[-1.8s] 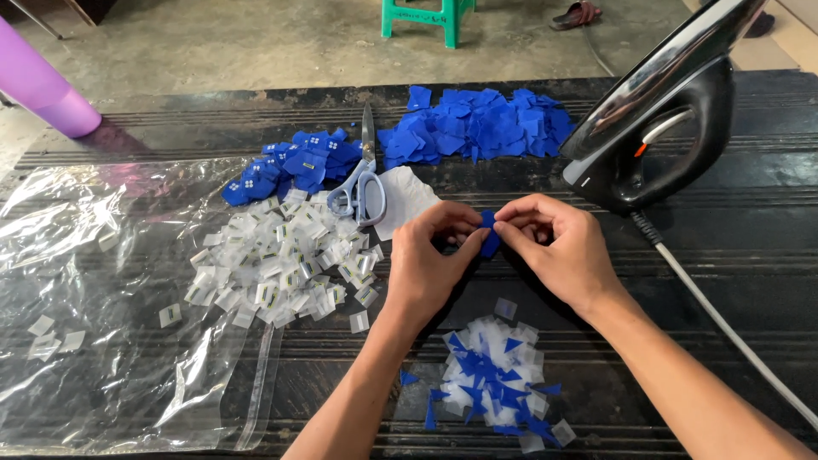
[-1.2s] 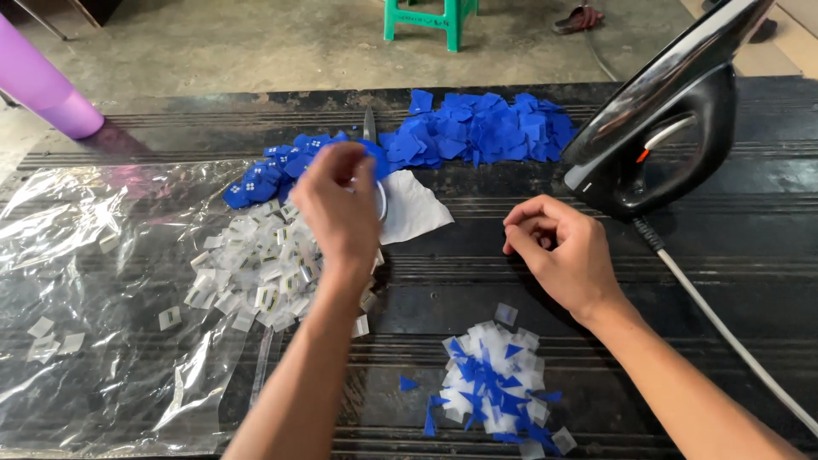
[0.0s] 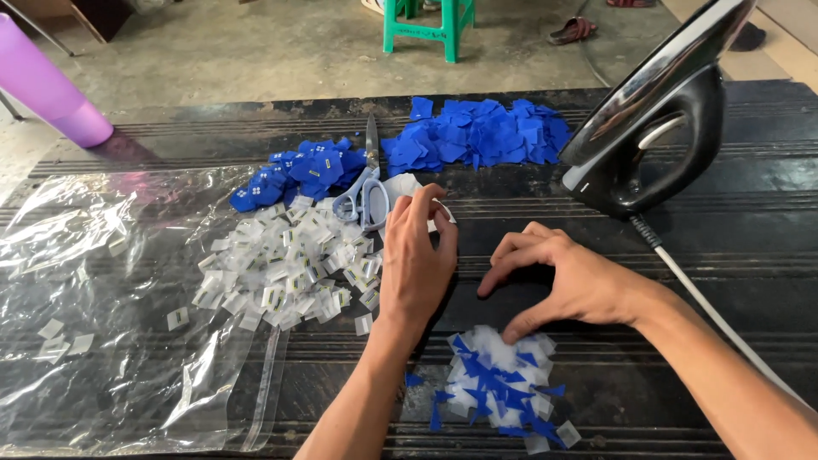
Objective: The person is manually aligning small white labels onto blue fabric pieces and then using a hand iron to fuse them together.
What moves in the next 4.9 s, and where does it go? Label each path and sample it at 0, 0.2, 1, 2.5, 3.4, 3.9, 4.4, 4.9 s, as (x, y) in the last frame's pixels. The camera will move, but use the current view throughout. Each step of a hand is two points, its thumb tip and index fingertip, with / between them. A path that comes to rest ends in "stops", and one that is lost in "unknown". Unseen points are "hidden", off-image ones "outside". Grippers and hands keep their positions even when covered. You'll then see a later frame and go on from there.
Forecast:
left hand: (434, 216)/(442, 196) (435, 216)/(443, 195) (444, 223)/(455, 218) (450, 237)/(468, 226) (440, 249)/(471, 240) (438, 246)/(470, 239) (439, 243)/(471, 234) (409, 226)/(417, 203)
right hand: (501, 342)/(489, 298) (487, 314)/(483, 284) (443, 183)/(441, 172) (488, 250)/(485, 250) (484, 239)/(485, 224) (485, 230)/(483, 216) (482, 239)/(486, 221) (488, 229)/(488, 222)

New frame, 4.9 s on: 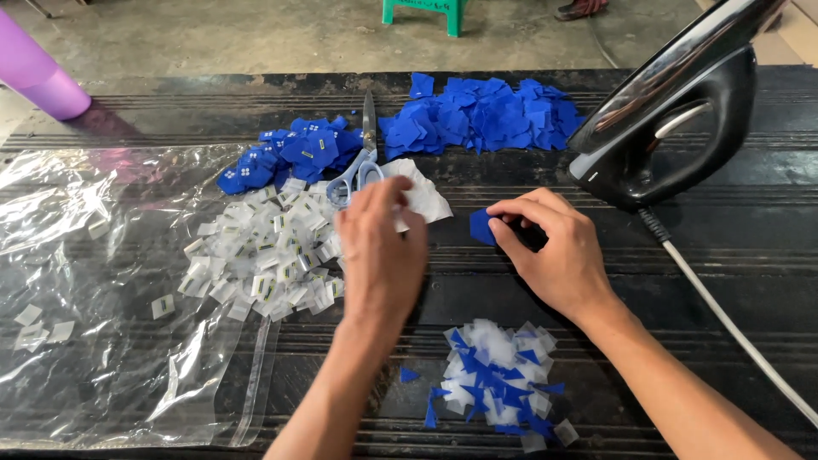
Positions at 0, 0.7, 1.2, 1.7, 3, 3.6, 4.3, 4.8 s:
small translucent label: hidden hidden hidden (505, 199) (493, 203) (491, 210) (485, 218) (484, 219)
left hand: (406, 217)/(415, 192) (333, 234)/(333, 229) (479, 189)/(483, 182) (497, 204)/(498, 186) (486, 204)/(488, 194) (480, 238)/(467, 226) stops
right hand: (489, 222)/(490, 214) (495, 221)/(491, 214) (510, 211)/(501, 200) (506, 215)/(508, 189) (489, 213)/(494, 189) (492, 223)/(495, 202) (489, 229)/(488, 206) (488, 228)/(488, 205)

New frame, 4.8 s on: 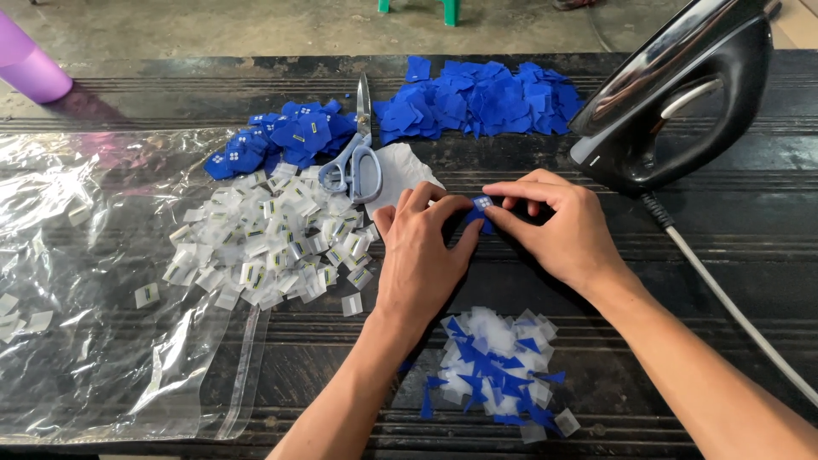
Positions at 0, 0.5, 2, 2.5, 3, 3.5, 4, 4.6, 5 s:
white pressing sheet: (400, 174) (400, 174) (405, 173) (503, 190) (507, 214) (502, 219) (499, 221) (507, 223) (507, 222)
left hand: (479, 222)/(469, 208) (479, 224)/(469, 210) (407, 212)/(416, 194) (508, 247)/(522, 233) (487, 233)/(463, 167) (491, 230)/(469, 205) (482, 224)/(465, 203) stops
right hand: (487, 213)/(487, 189) (484, 213)/(483, 190) (519, 189)/(506, 176) (521, 177)/(523, 163) (513, 194)/(521, 167) (501, 205)/(506, 189) (495, 217)/(501, 201) (621, 134)/(649, 143) (690, 90)/(752, 104)

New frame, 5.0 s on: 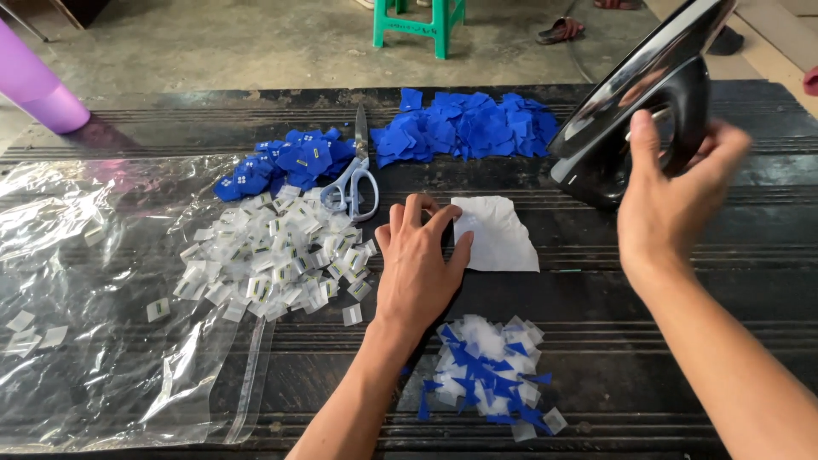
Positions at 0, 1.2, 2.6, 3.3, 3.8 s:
black clothes iron: (636, 115) (617, 226) (607, 222) (627, 120) (643, 121)
left hand: (469, 234)/(458, 215) (476, 247)/(455, 214) stops
right hand: (644, 117)/(696, 128) (540, 177)/(596, 192) (529, 187)/(585, 192) (696, 43)/(676, 90) (719, 101)/(695, 129)

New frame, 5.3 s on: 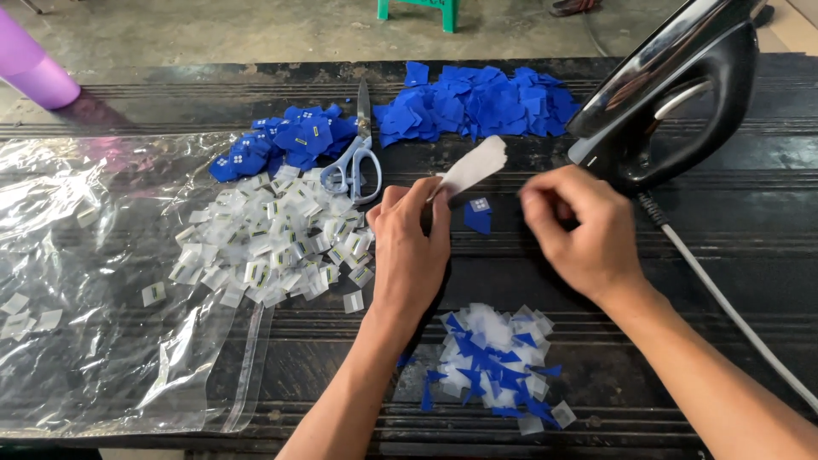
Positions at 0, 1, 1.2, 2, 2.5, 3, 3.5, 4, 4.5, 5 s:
white pressing sheet: (470, 167) (404, 171) stops
blue fabric piece: (478, 216) (492, 212) (492, 212) (494, 204) (491, 200) (493, 199) (488, 203) stops
small translucent label: (479, 204) (496, 202) (498, 202) (497, 195) (490, 194) (490, 193) (488, 191) (489, 192) (491, 194) (493, 272)
left hand: (440, 201)/(448, 193) (446, 191)/(406, 195) (447, 189)/(409, 171) (484, 214)/(477, 156) (477, 203)/(467, 162) (480, 205)/(466, 159) (478, 208)/(471, 163) (474, 205)/(466, 160) (473, 205)/(465, 161) (469, 199)/(460, 162)
right hand: (522, 194)/(524, 195) (489, 217)/(497, 209) (493, 209)/(495, 199) (497, 213)/(492, 182) (491, 215)/(494, 163) (491, 212)/(496, 191) (493, 210)/(492, 197) (495, 206)/(494, 196) (496, 198)/(498, 192) (500, 275)/(499, 266)

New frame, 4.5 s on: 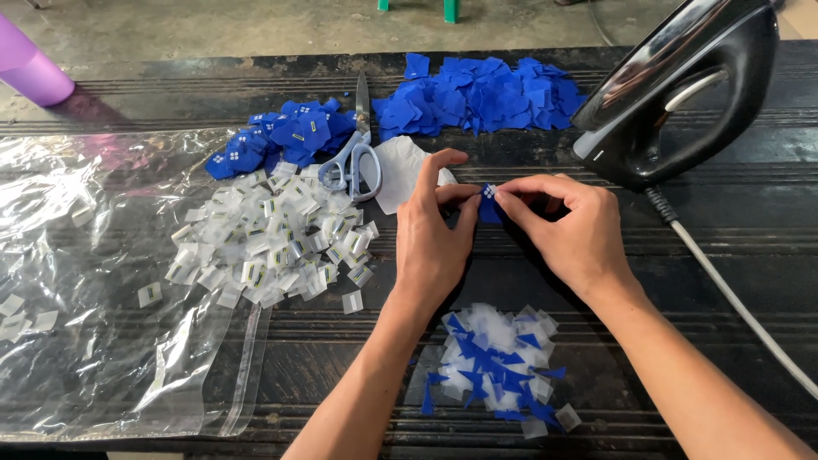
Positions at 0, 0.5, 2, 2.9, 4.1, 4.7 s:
small translucent label: (492, 192) (494, 273) hidden hidden hidden hidden
left hand: (474, 203)/(466, 157) (469, 197)/(460, 159) (474, 195)/(457, 160) (471, 195)/(456, 165) (340, 116)/(349, 102) (426, 139)/(410, 132)
right hand: (498, 196)/(500, 189) (502, 276)/(501, 266) (496, 181)/(500, 153) (489, 183)/(495, 154) (501, 179)/(487, 171) (496, 184)/(483, 177)

